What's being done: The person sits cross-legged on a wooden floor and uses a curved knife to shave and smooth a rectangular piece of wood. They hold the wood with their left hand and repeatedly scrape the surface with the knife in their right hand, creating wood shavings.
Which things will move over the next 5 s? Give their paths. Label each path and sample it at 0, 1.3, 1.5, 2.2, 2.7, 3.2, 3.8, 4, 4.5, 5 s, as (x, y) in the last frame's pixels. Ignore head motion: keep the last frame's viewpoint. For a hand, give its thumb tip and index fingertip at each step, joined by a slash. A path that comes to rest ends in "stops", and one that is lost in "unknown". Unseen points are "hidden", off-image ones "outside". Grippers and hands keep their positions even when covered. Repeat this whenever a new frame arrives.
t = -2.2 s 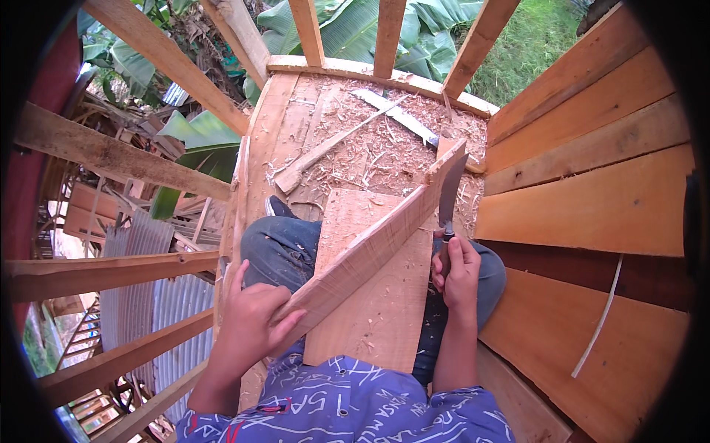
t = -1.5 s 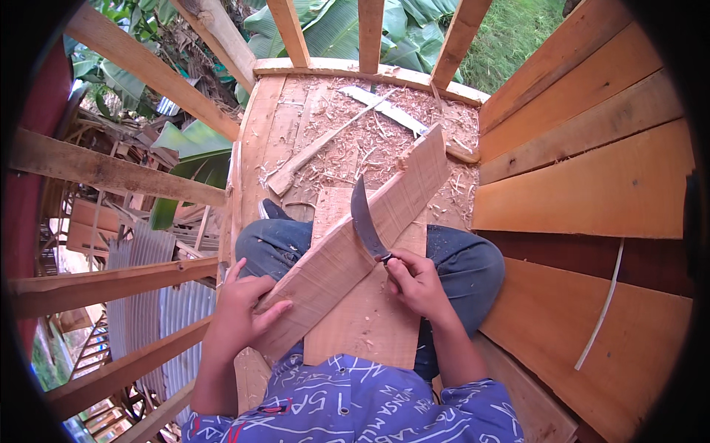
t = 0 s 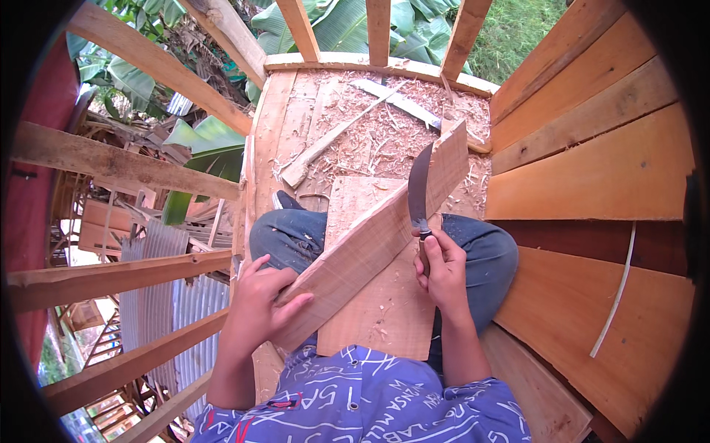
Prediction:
curved knife with dark handle: (418, 205) (396, 217) (424, 206) (397, 219) (442, 207) (400, 215) (407, 214) (397, 216) (383, 230) (416, 222)
left hand: (310, 300)/(293, 287) (310, 296)/(297, 281) (311, 297)/(297, 280) (313, 295)/(298, 278) (309, 294)/(297, 278) (309, 290)/(295, 276) (308, 290)/(294, 275) stops
right hand: (419, 240)/(406, 236) (412, 245)/(398, 244) (419, 241)/(405, 238) (409, 251)/(396, 253) (444, 238)/(426, 236) (416, 247)/(402, 247) (421, 243)/(407, 245) (415, 247)/(401, 249) (403, 262)/(389, 262) (421, 258)/(422, 250)

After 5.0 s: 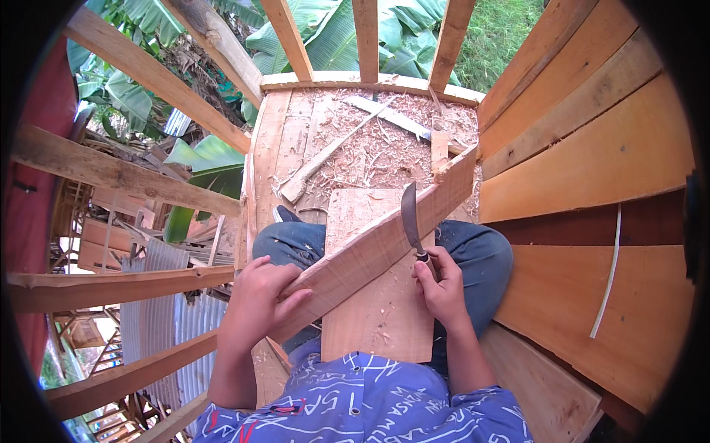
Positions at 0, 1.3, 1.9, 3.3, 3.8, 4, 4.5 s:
curved knife with dark handle: (410, 227) (389, 255) (379, 258) (368, 267) (422, 217) (371, 276) (378, 259)
left hand: (307, 294)/(295, 279) (338, 330)/(325, 323) (328, 325)/(314, 317) (328, 327)/(316, 322) (324, 330)/(314, 325) (323, 324)/(313, 319) (336, 326)/(324, 322)
right hand: (418, 261)/(418, 254) (389, 262)/(424, 270) (385, 271)/(407, 283) (364, 278)/(403, 274) (420, 232)/(435, 258) (375, 285)/(403, 295) (375, 270)/(419, 267)

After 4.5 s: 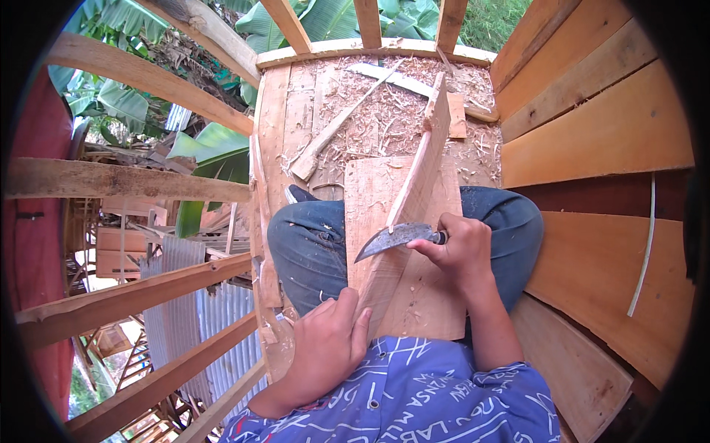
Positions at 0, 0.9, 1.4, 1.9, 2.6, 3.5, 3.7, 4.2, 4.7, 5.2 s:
notched wooden plank: (406, 214) (411, 213) (415, 210) (406, 203) (411, 201) (409, 198) (408, 198) (404, 197) (403, 198) (408, 210)
curved knife with dark handle: (404, 235) (467, 159) (462, 157) (428, 179) (463, 146) (453, 137) (440, 144) (452, 158) (403, 194) (426, 192)
left hand: (365, 314)/(351, 310) (370, 326)/(359, 319) (369, 327)/(359, 317) (363, 321)/(353, 313) (360, 317)/(350, 308) (358, 315)/(351, 302) (358, 315)/(351, 302) (357, 314)/(348, 306) (357, 313)/(351, 300) (370, 318)/(363, 299)
right hand: (402, 247)/(447, 241) (465, 174)/(491, 203) (465, 174)/(481, 202) (434, 198)/(457, 213) (469, 165)/(470, 190) (455, 165)/(446, 172) (445, 172)/(429, 180) (457, 180)/(441, 193) (429, 215)/(416, 234) (439, 224)/(427, 236)

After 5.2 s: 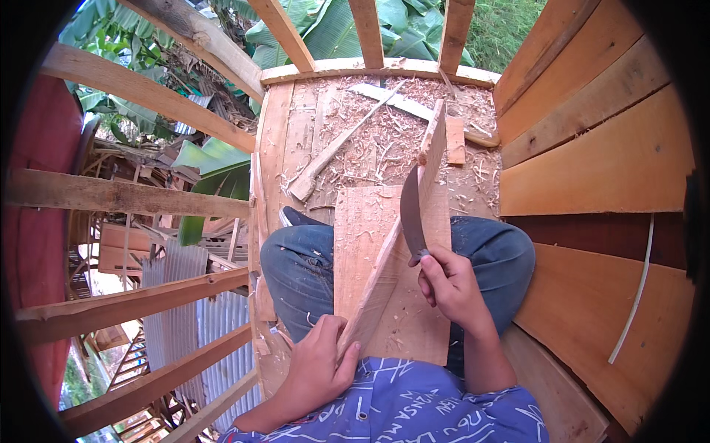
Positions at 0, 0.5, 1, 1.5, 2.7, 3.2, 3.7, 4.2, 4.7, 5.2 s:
notched wooden plank: (394, 241) (391, 252) (383, 262) (392, 258) (389, 247) (387, 250) (385, 240) (380, 240) (387, 246) (379, 247)
curved knife with dark handle: (413, 225) (427, 231) (442, 258) (425, 293) (416, 305) (486, 215) (413, 302) (432, 269) (417, 301) (436, 274)
left hand: (351, 343)/(346, 325) (335, 352)/(338, 310) (337, 360)/(355, 318) (341, 354)/(358, 308) (342, 351)/(349, 295) (347, 348)/(354, 298) (344, 349)/(348, 293) (349, 346)/(351, 292) (345, 348)/(348, 297) (352, 336)/(357, 290)
right hand: (423, 258)/(412, 268) (438, 262)/(437, 267) (440, 273)/(456, 285) (429, 302)/(456, 312) (415, 314)/(452, 320) (489, 232)/(512, 254) (409, 310)/(451, 312) (426, 276)/(473, 281) (412, 307)/(454, 317) (436, 282)/(480, 282)

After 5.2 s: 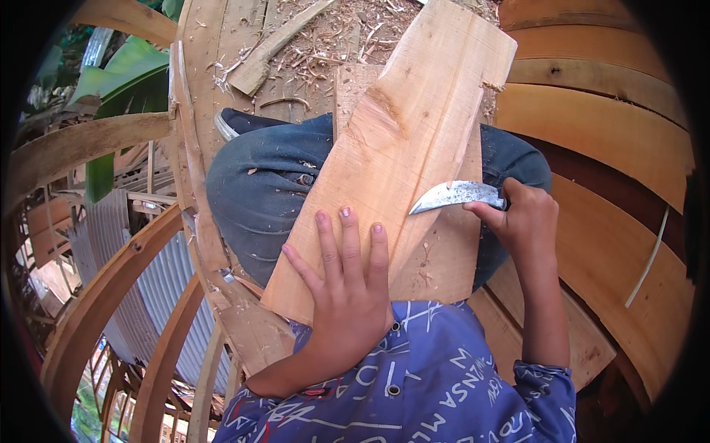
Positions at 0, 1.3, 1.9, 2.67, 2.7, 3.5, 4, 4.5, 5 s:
notched wooden plank: (395, 157) (389, 145) (373, 107) (367, 105) (366, 105) (356, 95) (368, 87) (351, 82) (345, 82)
curved knife with dark handle: (461, 194) (489, 104) (472, 51) (446, 114) (431, 128) (446, 21) (345, 148) (369, 97) (474, 38)
left hand: (365, 286)/(375, 225) (344, 313)/(342, 228) (301, 301)/(297, 209) (315, 273)/(280, 232) (317, 272)/(282, 231) (299, 272)/(283, 235) (310, 269)/(294, 231) (316, 263)/(293, 227) (318, 259)/(297, 228)
right hand: (464, 205)/(513, 209) (485, 125)/(488, 151) (460, 69)/(451, 76) (441, 134)/(452, 150) (427, 151)/(441, 160) (450, 42)/(456, 80) (363, 168)/(406, 154) (372, 112)/(428, 105) (460, 70)/(472, 87)

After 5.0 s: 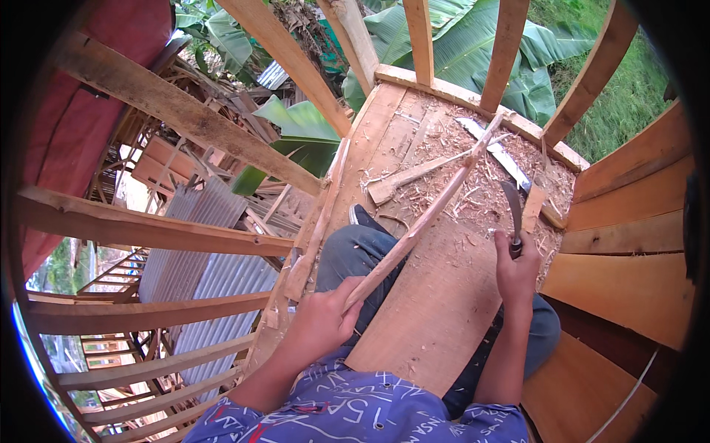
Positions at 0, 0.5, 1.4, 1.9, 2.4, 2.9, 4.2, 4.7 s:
notched wooden plank: (422, 221) (425, 219) (428, 235) (438, 249) (445, 260) (444, 259) (449, 255) (445, 251)
curved knife with dark handle: (515, 210) (470, 201) (464, 221) (440, 258) (449, 257) (481, 250) (424, 299) (414, 277)
left hand: (361, 306)/(361, 284) (363, 308)/(362, 284) (346, 305)/(346, 282) (345, 308)/(349, 286) (347, 311)/(346, 291) (346, 312)/(345, 292) (350, 318)/(344, 307) (351, 321)/(348, 310)
right hand: (497, 233)/(505, 247) (477, 235)/(466, 231) (467, 252)/(454, 258) (446, 294)/(434, 299) (460, 288)/(445, 295) (476, 284)/(457, 291) (425, 326)/(430, 311) (439, 312)/(453, 291)

